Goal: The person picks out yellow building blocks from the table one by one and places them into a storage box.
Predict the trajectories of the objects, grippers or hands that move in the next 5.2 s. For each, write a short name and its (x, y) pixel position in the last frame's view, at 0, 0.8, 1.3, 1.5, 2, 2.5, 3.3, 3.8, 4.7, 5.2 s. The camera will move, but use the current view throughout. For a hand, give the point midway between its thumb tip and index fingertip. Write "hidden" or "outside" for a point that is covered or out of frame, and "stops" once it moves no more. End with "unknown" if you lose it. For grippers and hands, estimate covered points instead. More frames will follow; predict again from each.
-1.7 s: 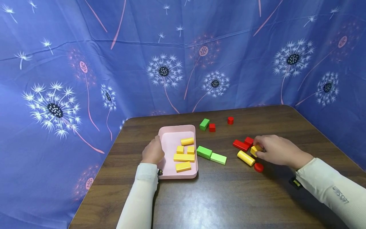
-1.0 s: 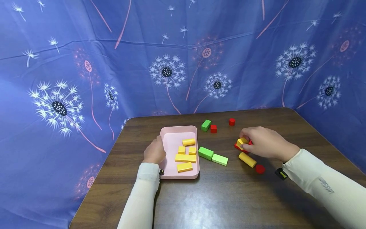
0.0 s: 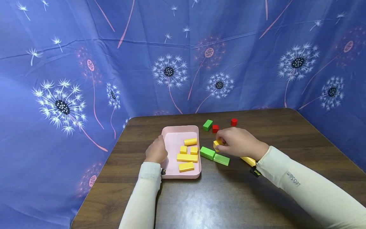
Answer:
yellow cube block: (217, 145) (201, 147) (198, 151) (197, 153) (194, 155) (194, 157) (192, 162) stops
right hand: (221, 148) (204, 151) (200, 155) (200, 157) (196, 160) (196, 161) (194, 166) (193, 167) stops

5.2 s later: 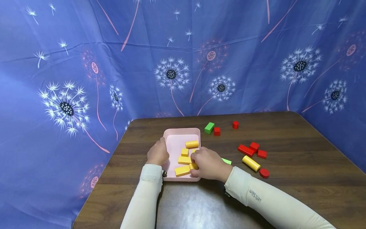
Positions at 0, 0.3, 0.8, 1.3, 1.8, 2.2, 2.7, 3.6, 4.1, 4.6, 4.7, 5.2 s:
right hand: (197, 171) (197, 171) (197, 171) (196, 171) (196, 170) (199, 164) (225, 159) (253, 164) (256, 167) (256, 168) (256, 168) (254, 166)

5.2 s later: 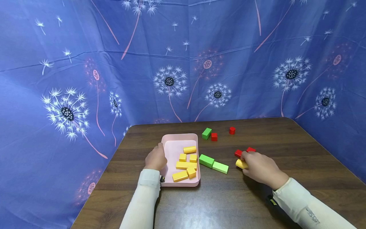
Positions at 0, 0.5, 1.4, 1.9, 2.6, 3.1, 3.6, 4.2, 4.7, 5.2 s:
yellow cylinder block: (241, 164) (234, 161) (218, 160) (207, 161) (198, 163) (191, 162) (182, 163) (176, 166) (172, 167) (172, 166)
right hand: (250, 169) (242, 164) (223, 163) (212, 163) (203, 165) (195, 166) (187, 167) (180, 170) (177, 169) (177, 169)

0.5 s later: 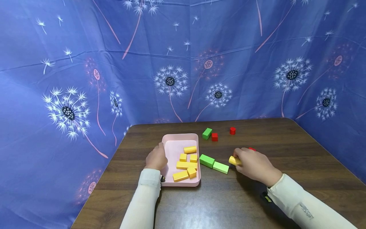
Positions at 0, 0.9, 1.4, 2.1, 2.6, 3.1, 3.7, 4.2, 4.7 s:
yellow cylinder block: (235, 161) (218, 160) (208, 161) (199, 163) (191, 162) (183, 163) (176, 166) (173, 167) (172, 166)
right hand: (242, 165) (223, 163) (212, 164) (203, 165) (196, 166) (187, 167) (181, 170) (178, 169) (178, 169)

